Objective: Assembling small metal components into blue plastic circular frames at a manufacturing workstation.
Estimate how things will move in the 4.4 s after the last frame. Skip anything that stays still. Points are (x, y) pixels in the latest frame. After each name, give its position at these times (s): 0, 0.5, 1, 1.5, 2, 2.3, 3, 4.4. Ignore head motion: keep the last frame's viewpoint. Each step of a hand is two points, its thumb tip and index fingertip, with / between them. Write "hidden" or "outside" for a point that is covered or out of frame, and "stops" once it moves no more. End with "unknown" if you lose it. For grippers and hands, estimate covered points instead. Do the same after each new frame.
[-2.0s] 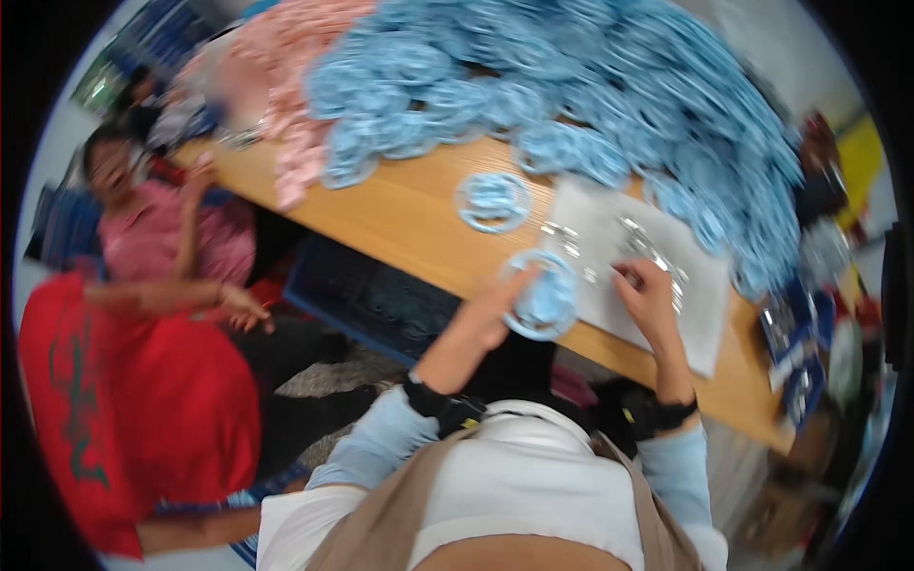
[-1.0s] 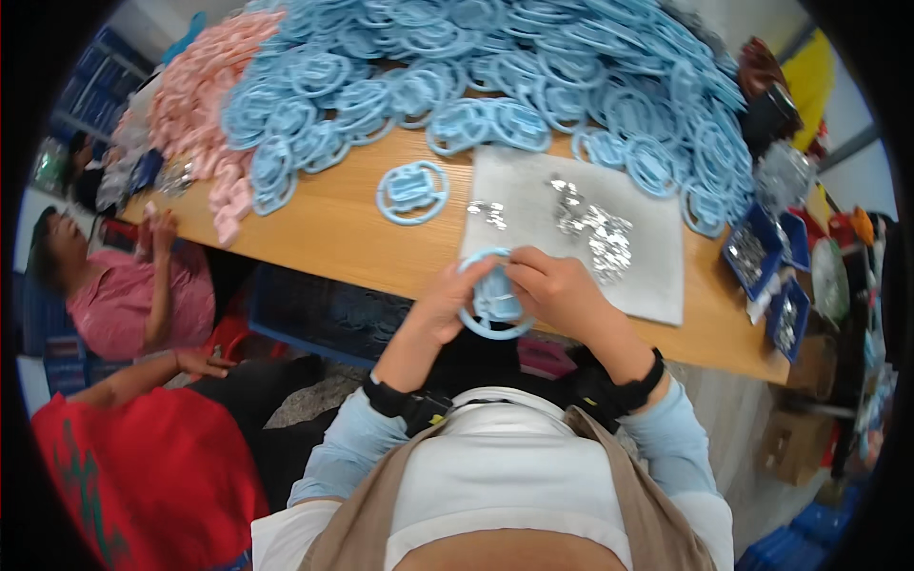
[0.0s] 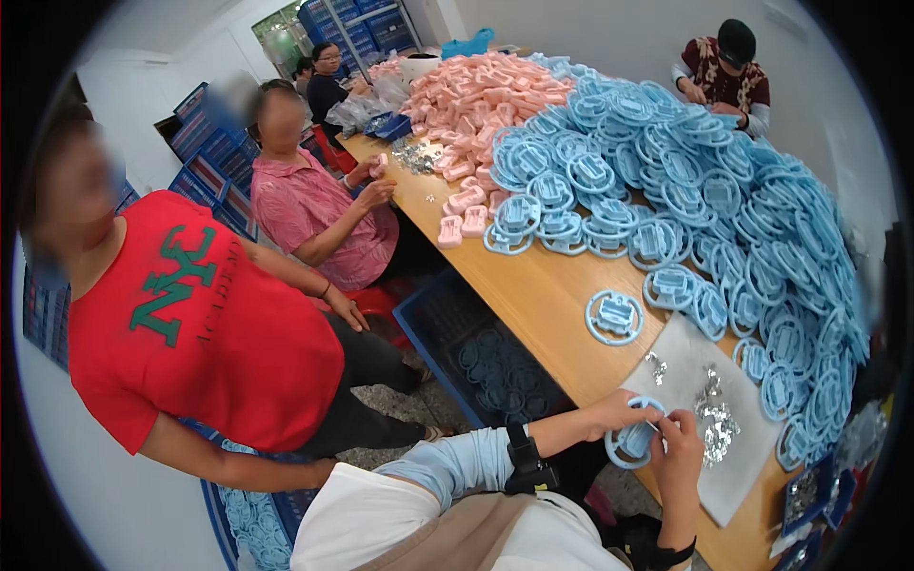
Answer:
light blue plastic circular frame: (636, 434) (635, 433) (646, 409) (644, 410) (640, 407) (644, 403) (635, 415) (647, 405)
thin metal hand tool: (656, 427) (670, 418) hidden hidden hidden hidden hidden (686, 386)
left hand: (659, 414)/(659, 417) (653, 419)/(658, 417) (652, 399)/(657, 394) (646, 400)/(651, 394) (646, 397)/(649, 394) (646, 390)/(651, 384) (639, 397)/(643, 400) (648, 389)/(650, 387)
right hand: (660, 435)/(660, 422) (660, 426)/(663, 417) (665, 428)/(672, 406) (651, 436)/(659, 408) (647, 436)/(658, 404) (661, 429)/(679, 407) (709, 441)/(711, 441) (678, 402)/(680, 396)

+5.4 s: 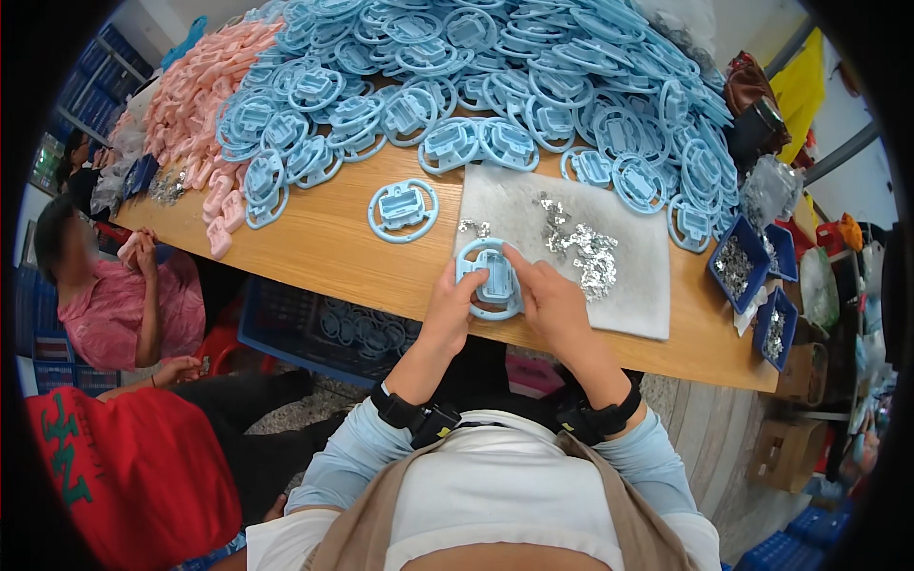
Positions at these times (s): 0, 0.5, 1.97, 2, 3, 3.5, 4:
light blue plastic circular frame: (490, 278) (492, 278) (493, 280) (494, 280) (511, 323) (505, 311) (506, 295)
thin metal hand tool: hidden hidden hidden hidden (555, 290) (551, 280) (564, 207)
left hand: (484, 269)/(484, 254) (484, 269)/(483, 254) (484, 275)/(482, 260) (484, 275)/(481, 260) (496, 296)/(509, 304) (498, 280)/(504, 281) (513, 276)/(508, 278)
right hand: (520, 287)/(508, 253) (521, 302)/(506, 264) (509, 305)/(501, 267) (508, 304)/(500, 267) (545, 306)/(537, 284) (540, 288)/(530, 274) (569, 211)/(569, 205)

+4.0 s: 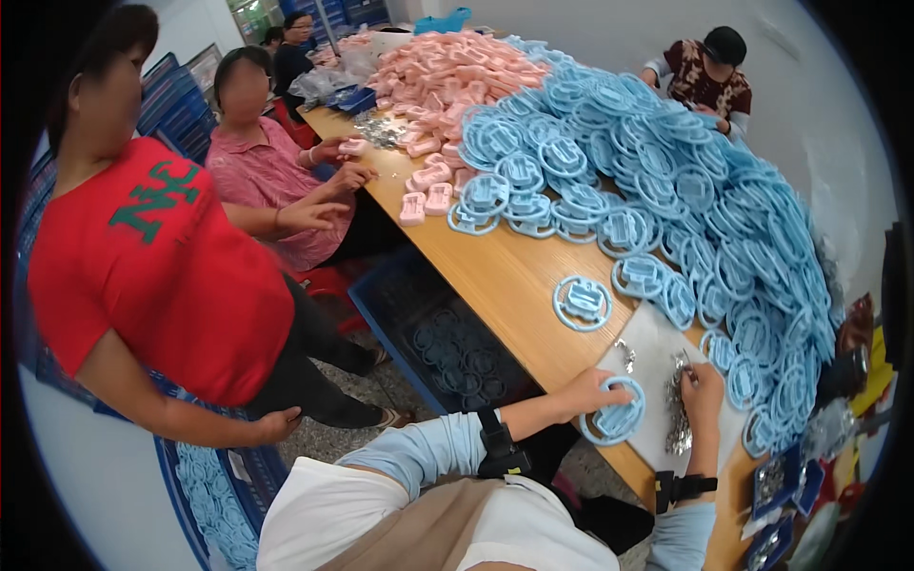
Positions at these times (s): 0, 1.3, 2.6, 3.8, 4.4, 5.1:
light blue plastic circular frame: (613, 410) (583, 410) (608, 401) (531, 409) hidden hidden
light blue plastic circular frame: (583, 303) (583, 303) (583, 303) (583, 303) (527, 362) (526, 369)
thin metal hand tool: (685, 368) (649, 393) (641, 380) (562, 388) (599, 382) (632, 375)
left hand: (627, 399)/(621, 399) (599, 386)/(600, 381) (617, 372)/(623, 372) (534, 386)/(539, 386) (508, 351)/(516, 362) (526, 366)/(526, 358)
right hand: (687, 374)/(689, 369) (647, 403)/(647, 400) (631, 399)/(634, 391) (549, 407)/(554, 382) (527, 386)/(531, 376) (636, 383)/(639, 381)

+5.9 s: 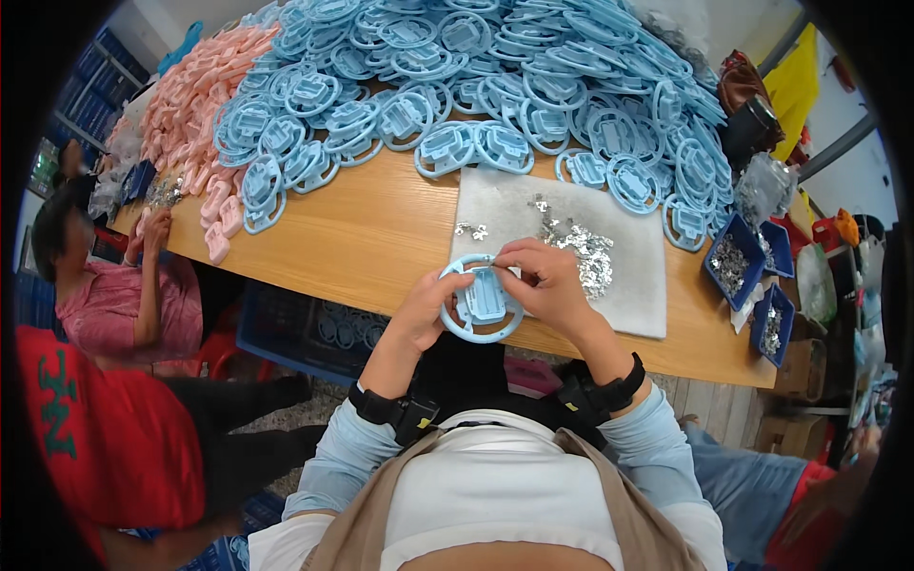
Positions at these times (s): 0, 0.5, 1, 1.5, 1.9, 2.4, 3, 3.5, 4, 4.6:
light blue plastic circular frame: (481, 298) (490, 306) (508, 307) (506, 292) (509, 292) (506, 292) (504, 290) (500, 288) (519, 348) (508, 288)
thin metal hand tool: (498, 267) (499, 283) (500, 299) (519, 268) (527, 264) (536, 259) hidden hidden (533, 301) (570, 255)
left hand: (469, 274)/(480, 271) (485, 278)/(492, 279) (497, 273)/(502, 270) (506, 285)/(506, 272) (507, 283)/(508, 272) (506, 268)/(505, 265) (501, 277)/(502, 269) (499, 274)/(500, 269) (513, 356)/(517, 340) (502, 281)/(502, 268)
right hand: (503, 274)/(499, 262) (513, 302)/(511, 287) (516, 303)/(516, 287) (527, 279)/(532, 259) (539, 294)/(534, 267) (521, 274)/(519, 267) (530, 307)/(520, 278) (523, 305)/(513, 270) (533, 323)/(525, 311) (580, 266)/(581, 260)

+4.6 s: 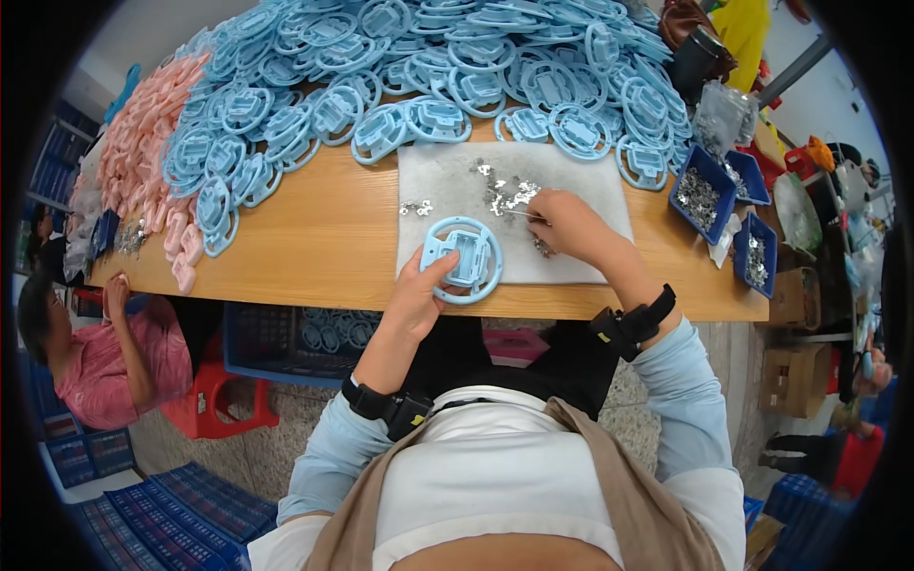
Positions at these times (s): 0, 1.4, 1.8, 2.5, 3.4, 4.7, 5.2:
light blue plastic circular frame: (461, 260) (460, 266) (461, 264) (462, 265) (461, 268) (444, 297) (449, 334)
thin metal hand tool: (524, 216) (453, 256) (453, 260) hidden hidden hidden (494, 237)
left hand: (454, 253)/(454, 241) (450, 249)/(455, 241) (452, 249)/(453, 244) (450, 249)/(453, 242) (449, 250)/(449, 245) (426, 279)/(437, 272) (449, 315)/(456, 312)
right hand: (537, 225)/(537, 219) (471, 260)/(465, 240) (465, 255)/(467, 250) (486, 263)/(482, 229) (479, 283)/(464, 248) (510, 182)/(508, 180) (490, 246)/(480, 232)

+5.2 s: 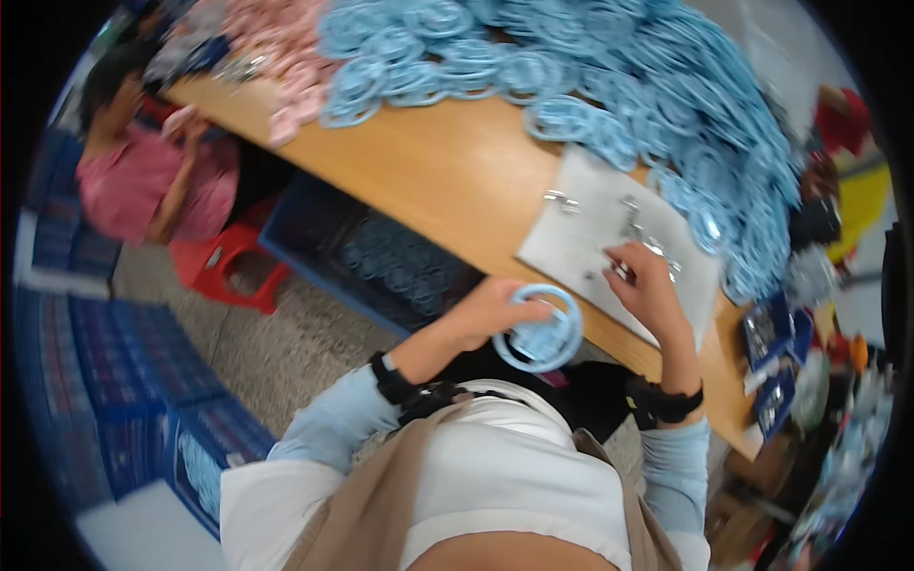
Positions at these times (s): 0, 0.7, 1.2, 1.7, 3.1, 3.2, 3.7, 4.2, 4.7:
light blue plastic circular frame: (538, 327) (555, 305) (575, 296) (576, 293) hidden hidden hidden hidden hidden
light blue plastic circular frame: (557, 118) (557, 118) (557, 118) (557, 118) (557, 118) (563, 120) (534, 204) (496, 231) (502, 236)
thin metal hand tool: (618, 268) (604, 276) (624, 261) hidden (584, 142) (584, 152) (585, 204) (601, 223) (593, 224)
left hand: (551, 311)/(554, 311) (569, 278)/(568, 275) (582, 262)/(585, 257) (579, 259)/(584, 249) (379, 259)/(374, 245) (381, 258)/(385, 250) (505, 218)/(514, 211) (491, 249)/(485, 220) (490, 227)/(491, 217)
right hand: (611, 274)/(609, 257) (599, 280)/(602, 276) (605, 284)/(610, 279) (594, 285)/(600, 265) (564, 137)/(560, 144) (565, 130)/(562, 139) (562, 220)/(559, 235) (595, 228)/(596, 225) (590, 233)/(596, 226)

